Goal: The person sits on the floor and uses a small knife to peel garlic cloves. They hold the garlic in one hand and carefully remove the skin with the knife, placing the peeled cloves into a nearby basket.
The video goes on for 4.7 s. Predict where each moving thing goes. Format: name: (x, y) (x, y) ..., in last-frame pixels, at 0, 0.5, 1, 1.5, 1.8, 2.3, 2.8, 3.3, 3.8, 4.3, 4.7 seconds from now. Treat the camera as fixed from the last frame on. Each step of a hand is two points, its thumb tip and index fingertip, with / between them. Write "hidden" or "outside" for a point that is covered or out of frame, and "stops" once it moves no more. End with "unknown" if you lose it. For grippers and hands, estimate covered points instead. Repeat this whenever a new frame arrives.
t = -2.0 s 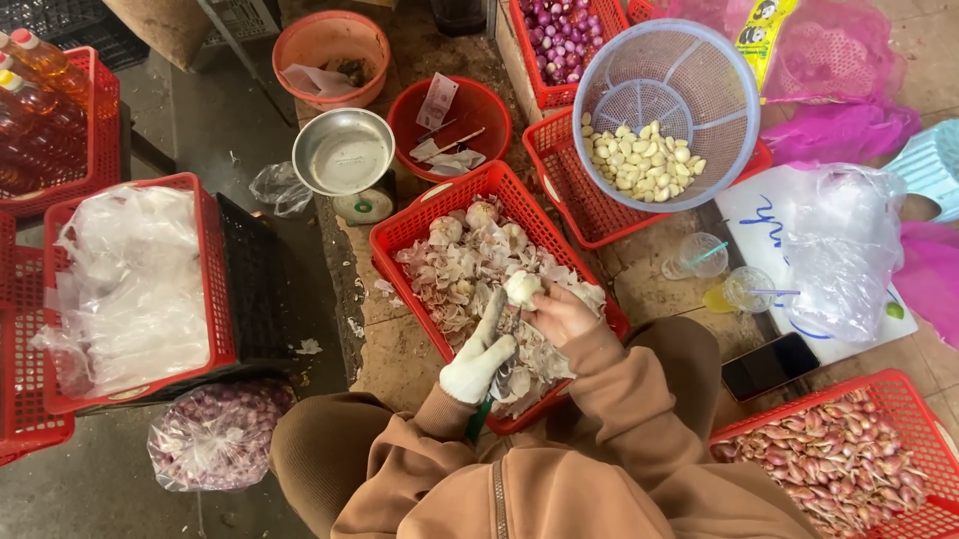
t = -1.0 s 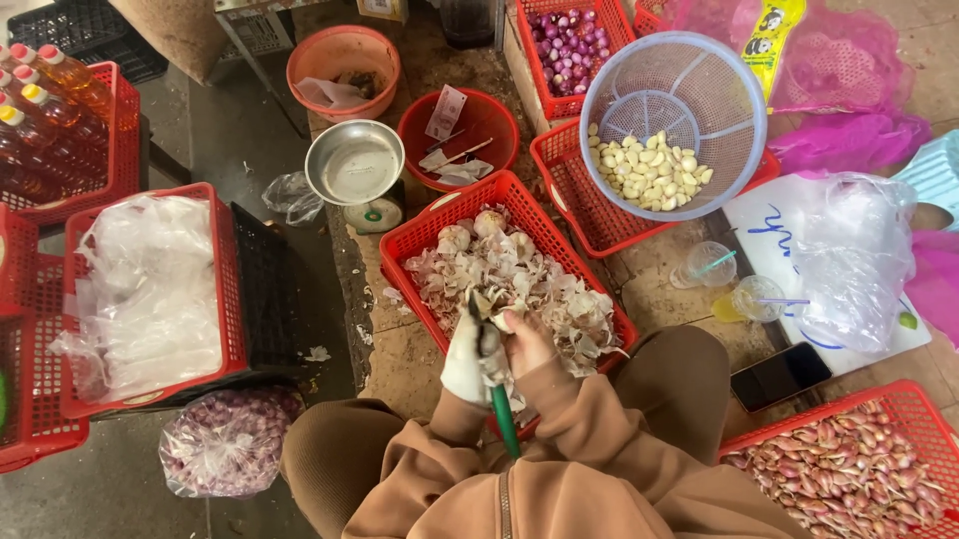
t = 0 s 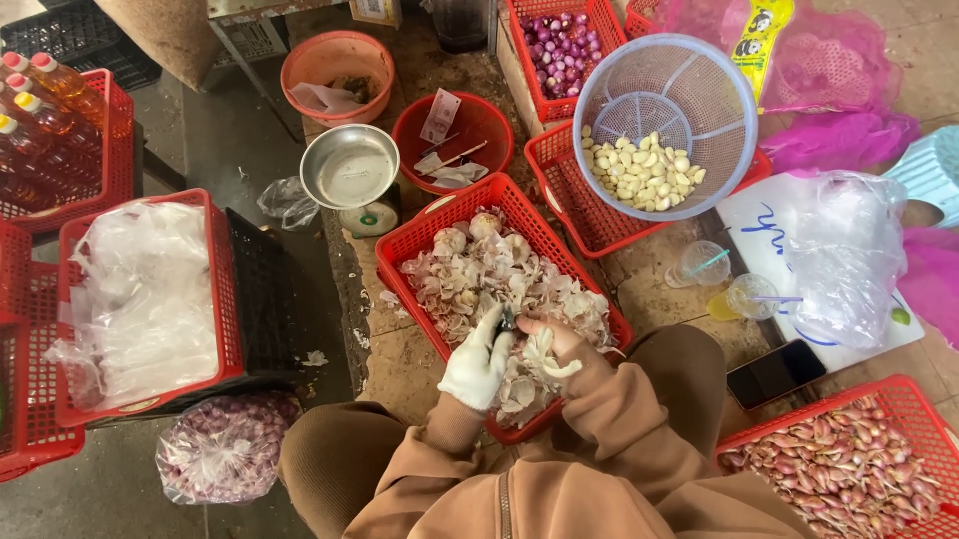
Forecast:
small knife with green handle: (501, 337) (486, 377) (498, 385) (499, 386) (487, 373) (495, 388) (489, 337) (493, 385) (498, 391) (486, 378) (457, 365)
garlic clove: (523, 325) (524, 319) (527, 319) (521, 320) (510, 320) (515, 312) (526, 316) (526, 316) (524, 309) (610, 195) hidden
left hand: (511, 341)/(503, 308) (487, 327)/(487, 298) (522, 356)/(516, 306) (498, 338)/(499, 310) (475, 328)/(468, 300) (517, 335)/(498, 287) (492, 331)/(485, 302) (497, 336)/(503, 307) (514, 350)/(502, 308) (484, 331)/(481, 304) (455, 336)/(435, 299)
right hand: (517, 319)/(514, 320) (520, 315)/(510, 298) (529, 322)/(502, 293) (525, 319)/(507, 298) (518, 330)/(512, 305) (522, 314)/(515, 300) (531, 323)/(525, 304) (532, 322)/(529, 298) (535, 308)/(528, 308) (639, 211)/(596, 210) (515, 313)/(519, 285)

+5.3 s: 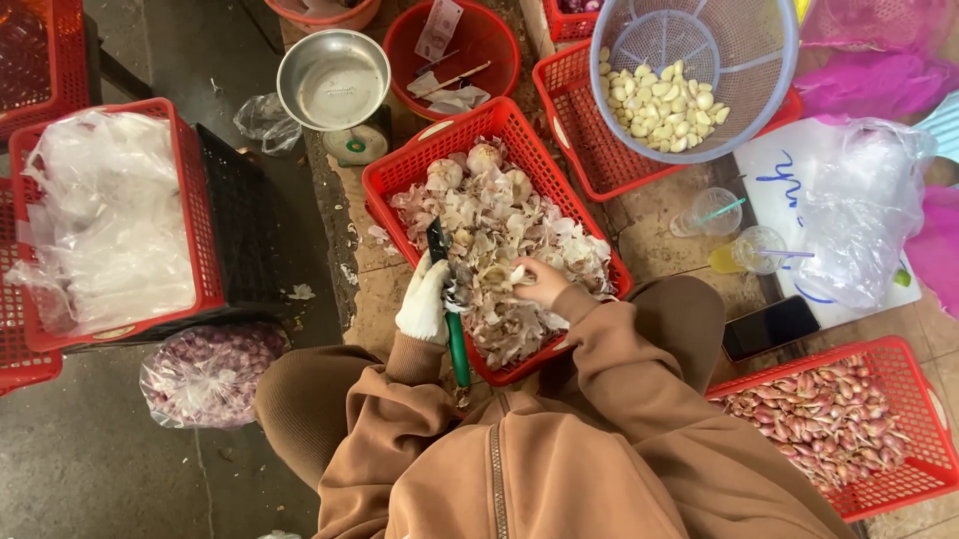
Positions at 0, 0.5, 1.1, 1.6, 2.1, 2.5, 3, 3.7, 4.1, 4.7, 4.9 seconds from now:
small knife with green handle: (451, 304) (464, 296) (489, 342) (483, 347) (476, 328) (498, 297) (500, 290) (482, 322) (478, 341) (497, 293) (480, 303)
garlic clove: (518, 275) (538, 266) (513, 266) (488, 268) (501, 265) (517, 273) (520, 273) (509, 273) (513, 269) (519, 265) (509, 270)
left hand: (445, 266)/(441, 244) (486, 284)/(486, 273) (510, 297)/(495, 251) (492, 286)/(475, 260) (476, 272)/(482, 288) (515, 307)/(498, 255) (519, 303)/(510, 264) (491, 284)/(496, 273) (506, 287)/(491, 247) (513, 308)/(500, 261) (502, 281)/(497, 268)
right hand: (510, 293)/(507, 266) (552, 256)/(536, 241) (521, 274)/(518, 250) (495, 274)/(498, 251) (505, 270)/(503, 252) (520, 260)/(523, 268) (522, 264)/(524, 273) (498, 286)/(501, 263) (512, 275)/(508, 247) (514, 281)/(524, 264) (502, 291)/(509, 271)

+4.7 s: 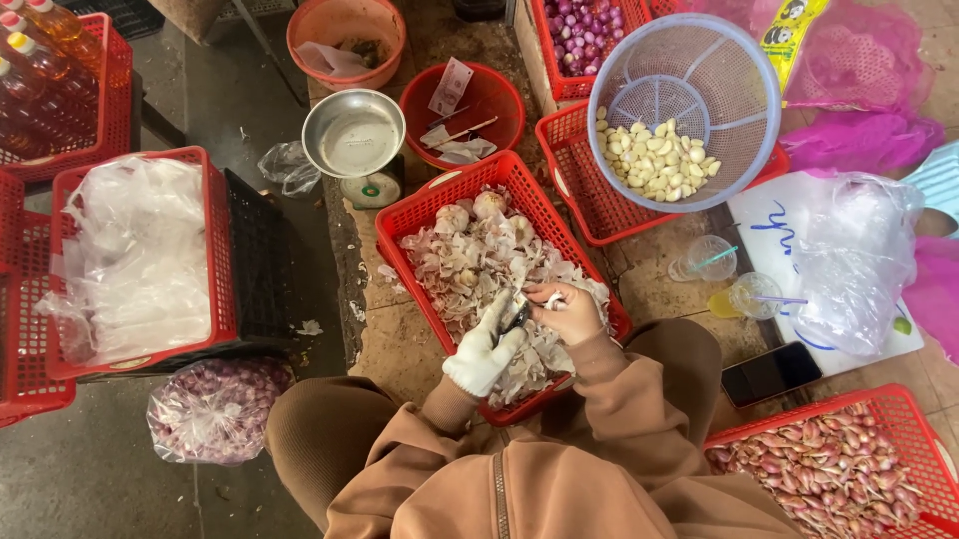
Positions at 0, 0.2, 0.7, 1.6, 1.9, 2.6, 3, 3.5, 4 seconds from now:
small knife with green handle: (506, 323) (490, 333) (506, 320) (488, 361) (506, 322) (490, 367) (512, 324) (492, 367) (511, 324)
left hand: (521, 338)/(510, 293) (511, 312)/(507, 299) (518, 335)/(499, 291) (504, 315)/(502, 305) (514, 334)/(504, 295) (500, 316)/(501, 296) (524, 332)/(517, 295) (496, 311)/(494, 281) (524, 335)/(513, 298)
right hand: (523, 313)/(533, 297) (511, 322)/(518, 304) (523, 300)/(532, 292) (519, 309)/(517, 293) (525, 298)/(524, 283) (525, 300)/(521, 287) (526, 308)/(533, 290) (531, 299)/(533, 278) (525, 304)/(526, 289)

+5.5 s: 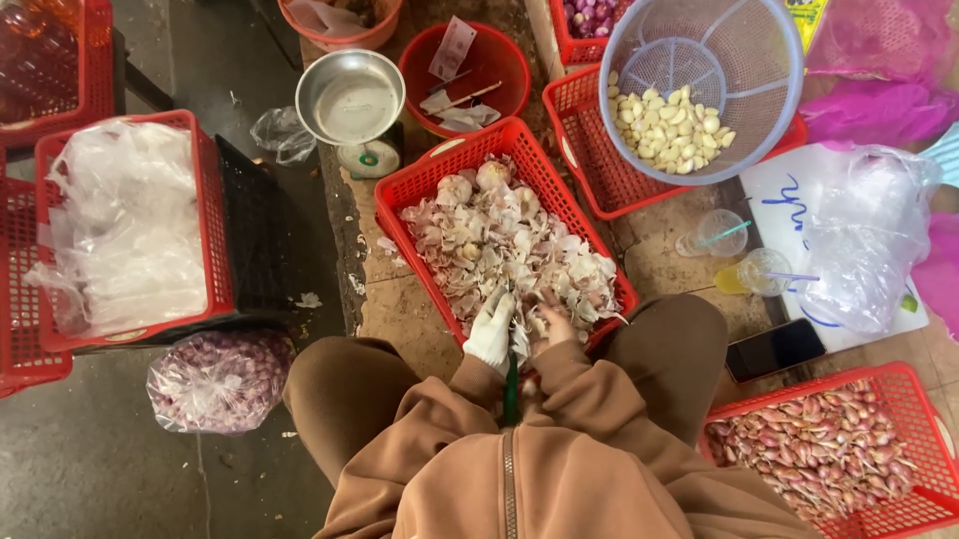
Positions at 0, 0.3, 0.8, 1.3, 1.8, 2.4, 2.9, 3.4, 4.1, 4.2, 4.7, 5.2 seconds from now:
small knife with green handle: (514, 353) (513, 345) (473, 313) (449, 284) (467, 368) (510, 325) (460, 354) (458, 339) (489, 351) (486, 355) (479, 352) (501, 308)
garlic clove: hidden hidden hidden hidden (520, 297) (536, 293) (527, 289) (516, 302) (709, 82) stops
garlic clove: hidden hidden hidden hidden hidden hidden hidden hidden (535, 266) (531, 271) (526, 275) (515, 280)
left hand: (509, 295)/(501, 285) (496, 285)/(501, 287) (472, 273)/(456, 247) (475, 246)/(475, 242) (504, 327)/(510, 286) (535, 336)/(534, 291) (499, 298)/(485, 255) (475, 276)/(472, 261) (512, 313)/(507, 263) (505, 303)/(503, 261) (501, 309)/(503, 267) (520, 312)/(501, 267)
right hand: (541, 302)/(545, 286) (524, 339)/(529, 323) (561, 316)/(562, 308) (493, 372)/(491, 369) (518, 312)/(520, 278) (546, 299)/(531, 285) (533, 293)/(530, 277) (522, 293)/(508, 285) (539, 275)/(536, 238) (528, 287)/(530, 242) (530, 278)/(533, 281) (528, 287)/(527, 275)

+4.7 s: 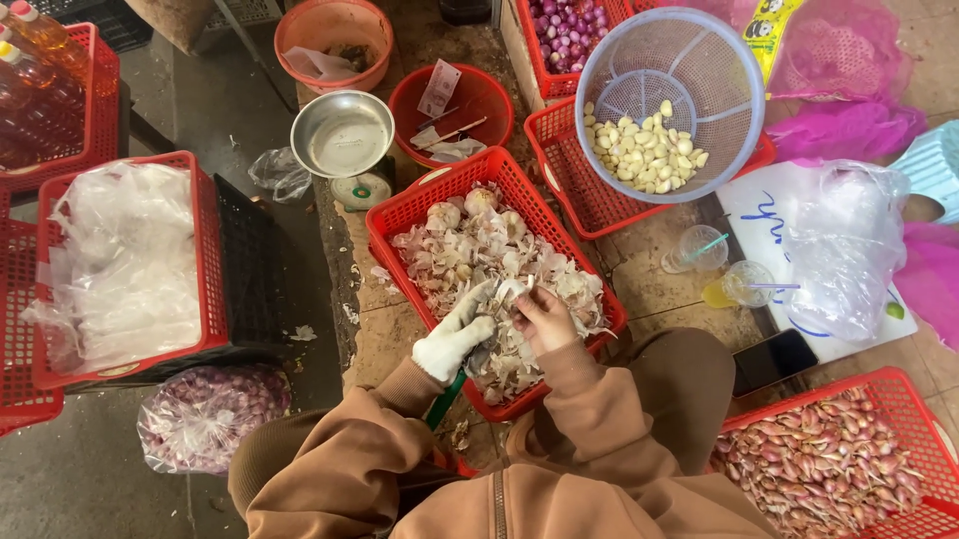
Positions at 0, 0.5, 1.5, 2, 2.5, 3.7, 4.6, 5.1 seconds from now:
small knife with green handle: (469, 364) (489, 321) (472, 308) (482, 316) (478, 355) (456, 358) (453, 307) (470, 299)
garlic clove: (514, 290) (503, 295) (494, 293) (510, 301) (517, 299) (512, 306) stops
left hand: (489, 322)/(491, 282) (508, 324)/(489, 282) (490, 309)/(487, 293) (488, 314)/(490, 300) (509, 317)/(507, 281) (467, 283)/(470, 272) (473, 290)/(466, 262) (491, 299)/(489, 271)
right hand: (518, 293)/(521, 296) (516, 301)/(515, 290) (488, 302)/(497, 272) (517, 301)/(511, 288) (525, 293)/(524, 296) (518, 308)/(510, 286) (520, 295)/(508, 279) (514, 302)/(506, 286)

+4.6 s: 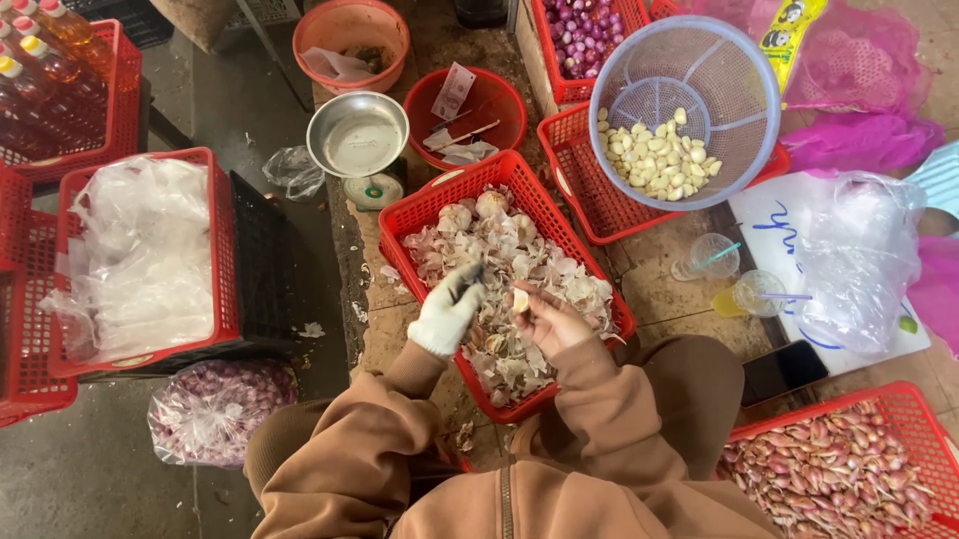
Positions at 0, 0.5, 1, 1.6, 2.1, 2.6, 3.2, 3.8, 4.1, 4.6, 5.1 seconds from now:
small knife with green handle: (463, 307) (480, 299) (504, 316) (482, 364) (479, 363) (507, 319) (452, 340) (447, 324) (490, 313) (503, 310) (508, 316)
garlic clove: (520, 301) (516, 304) (529, 300) (524, 301) (527, 294) (531, 300) (557, 254) (636, 83) stops
garlic clove: hidden hidden hidden hidden hidden hidden hidden (480, 314) (518, 296) (523, 304) (530, 303)
left hand: (484, 290)/(477, 263) (502, 300)/(500, 272) (519, 327)/(520, 287) (511, 309)/(516, 293) (516, 327)/(506, 278) (517, 329)/(524, 289) (468, 275)/(461, 253) (452, 276)/(445, 245) (503, 331)/(498, 276) (520, 322)/(518, 293) (514, 328)/(516, 288)
right hand: (530, 297)/(518, 280) (524, 304)/(516, 288) (531, 300)/(532, 290) (534, 296)/(530, 295) (529, 301)/(532, 276) (538, 300)/(530, 295) (558, 237)/(559, 231) (477, 322)/(475, 315) (522, 286)/(524, 285) (522, 300)/(521, 299) (534, 296)/(531, 293)

